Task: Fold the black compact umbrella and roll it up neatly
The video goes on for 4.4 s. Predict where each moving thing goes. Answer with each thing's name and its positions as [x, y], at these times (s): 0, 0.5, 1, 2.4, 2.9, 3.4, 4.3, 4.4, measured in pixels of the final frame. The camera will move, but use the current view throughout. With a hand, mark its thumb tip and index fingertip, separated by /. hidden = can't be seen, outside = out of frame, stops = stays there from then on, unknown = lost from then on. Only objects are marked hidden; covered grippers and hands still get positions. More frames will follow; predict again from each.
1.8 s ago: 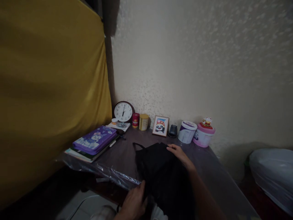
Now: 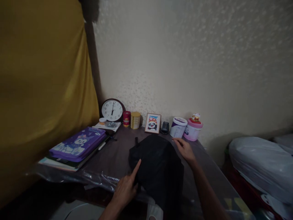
black compact umbrella: [157, 166] [156, 166] [156, 165] [155, 174] [155, 177] [154, 176] [154, 170] [154, 170]
left hand: [135, 184]/[139, 160] [136, 184]/[138, 160] [137, 185]/[139, 162] [138, 189]/[139, 168] [138, 192]/[147, 173] [139, 191]/[143, 170] [135, 184]/[137, 165] [135, 183]/[137, 165]
right hand: [174, 141]/[171, 140] [174, 156]/[169, 146] [173, 154]/[171, 154] [162, 147]/[162, 151] [161, 148]/[161, 151] [159, 149]/[162, 150] [173, 155]/[171, 148] [173, 156]/[170, 146]

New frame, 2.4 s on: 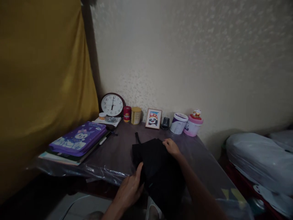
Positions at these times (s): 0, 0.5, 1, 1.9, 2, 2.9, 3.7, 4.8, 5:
black compact umbrella: [157, 168] [157, 171] [157, 170] [157, 164] [156, 164] [161, 171] [161, 173] [160, 163] [156, 160]
left hand: [142, 182]/[141, 162] [141, 185]/[150, 167] [142, 184]/[146, 164] [138, 177]/[140, 160] [138, 177]/[139, 160] [140, 183]/[141, 164] [140, 182]/[145, 162] [137, 176]/[140, 158] [135, 173]/[138, 156]
right hand: [164, 142]/[164, 146] [163, 143]/[162, 146] [161, 144]/[163, 145] [175, 150]/[173, 143] [176, 151]/[172, 141] [168, 141]/[167, 141] [165, 144]/[166, 147] [175, 145]/[172, 142] [175, 151]/[171, 142]

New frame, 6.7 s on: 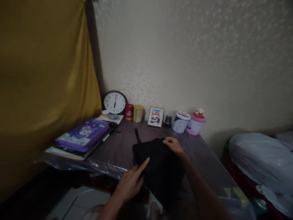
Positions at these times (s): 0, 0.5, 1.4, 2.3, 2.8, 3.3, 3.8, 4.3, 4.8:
black compact umbrella: [159, 166] [159, 168] [156, 155] [157, 159] [158, 163] [159, 164] [158, 163] [159, 163] [155, 154]
left hand: [142, 176]/[147, 158] [142, 177]/[147, 160] [136, 166]/[138, 151] [140, 171]/[141, 155] [142, 174]/[138, 152] [141, 176]/[147, 159] [141, 175]/[145, 157] [141, 175]/[145, 157] [137, 166]/[137, 151]
right hand: [164, 141]/[164, 143] [165, 141]/[167, 140] [176, 150]/[173, 140] [171, 138]/[172, 138] [165, 138]/[165, 139] [165, 138]/[164, 140] [163, 139]/[164, 137] [167, 137]/[167, 136] [174, 148]/[171, 138]

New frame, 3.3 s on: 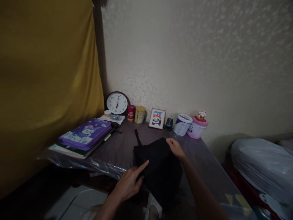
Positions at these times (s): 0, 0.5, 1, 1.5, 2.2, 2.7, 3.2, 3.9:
black compact umbrella: [159, 166] [159, 165] [159, 166] [156, 156] [155, 155] [157, 155] stops
left hand: [141, 178]/[147, 161] [141, 176]/[145, 158] [141, 176]/[146, 158] [137, 167]/[137, 153] stops
right hand: [166, 140]/[165, 142] [164, 141]/[165, 139] [168, 139]/[168, 138] [174, 151]/[172, 141] [175, 148]/[174, 146] [177, 149]/[174, 142] [181, 148]/[178, 141] [179, 148]/[179, 147]

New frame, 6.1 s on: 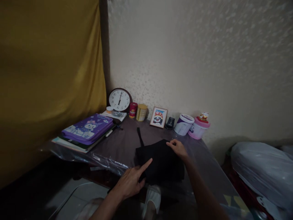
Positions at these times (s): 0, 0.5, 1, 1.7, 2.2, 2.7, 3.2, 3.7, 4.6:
black compact umbrella: [160, 161] [161, 160] [163, 161] [159, 153] [159, 154] [159, 155] [156, 152] [149, 144] [147, 145]
left hand: [143, 179]/[150, 159] [143, 178]/[149, 158] [141, 173]/[147, 156] [138, 168]/[143, 152] [134, 163]/[137, 149] [136, 164]/[137, 152] [135, 160]/[135, 149] [134, 157]/[132, 145] [135, 158]/[134, 145]
right hand: [167, 142]/[170, 146] [172, 139]/[172, 141] [175, 139]/[173, 141] [176, 136]/[173, 137] [184, 147]/[180, 137] [179, 152]/[175, 146] [176, 150]/[173, 144] [172, 146]/[166, 144] [165, 153]/[164, 154]

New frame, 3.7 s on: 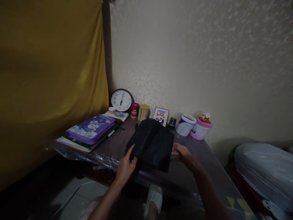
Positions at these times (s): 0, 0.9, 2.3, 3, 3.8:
black compact umbrella: [151, 144] [149, 145] [156, 150] [159, 149] [149, 144]
left hand: [136, 157]/[133, 145] [137, 157]/[135, 145] [145, 169]/[145, 150] [143, 167]/[147, 151] [134, 157]/[134, 143]
right hand: [173, 146]/[168, 144] [166, 153]/[165, 154] [156, 146]/[157, 142] [183, 135]/[183, 134] [165, 147]/[163, 147]

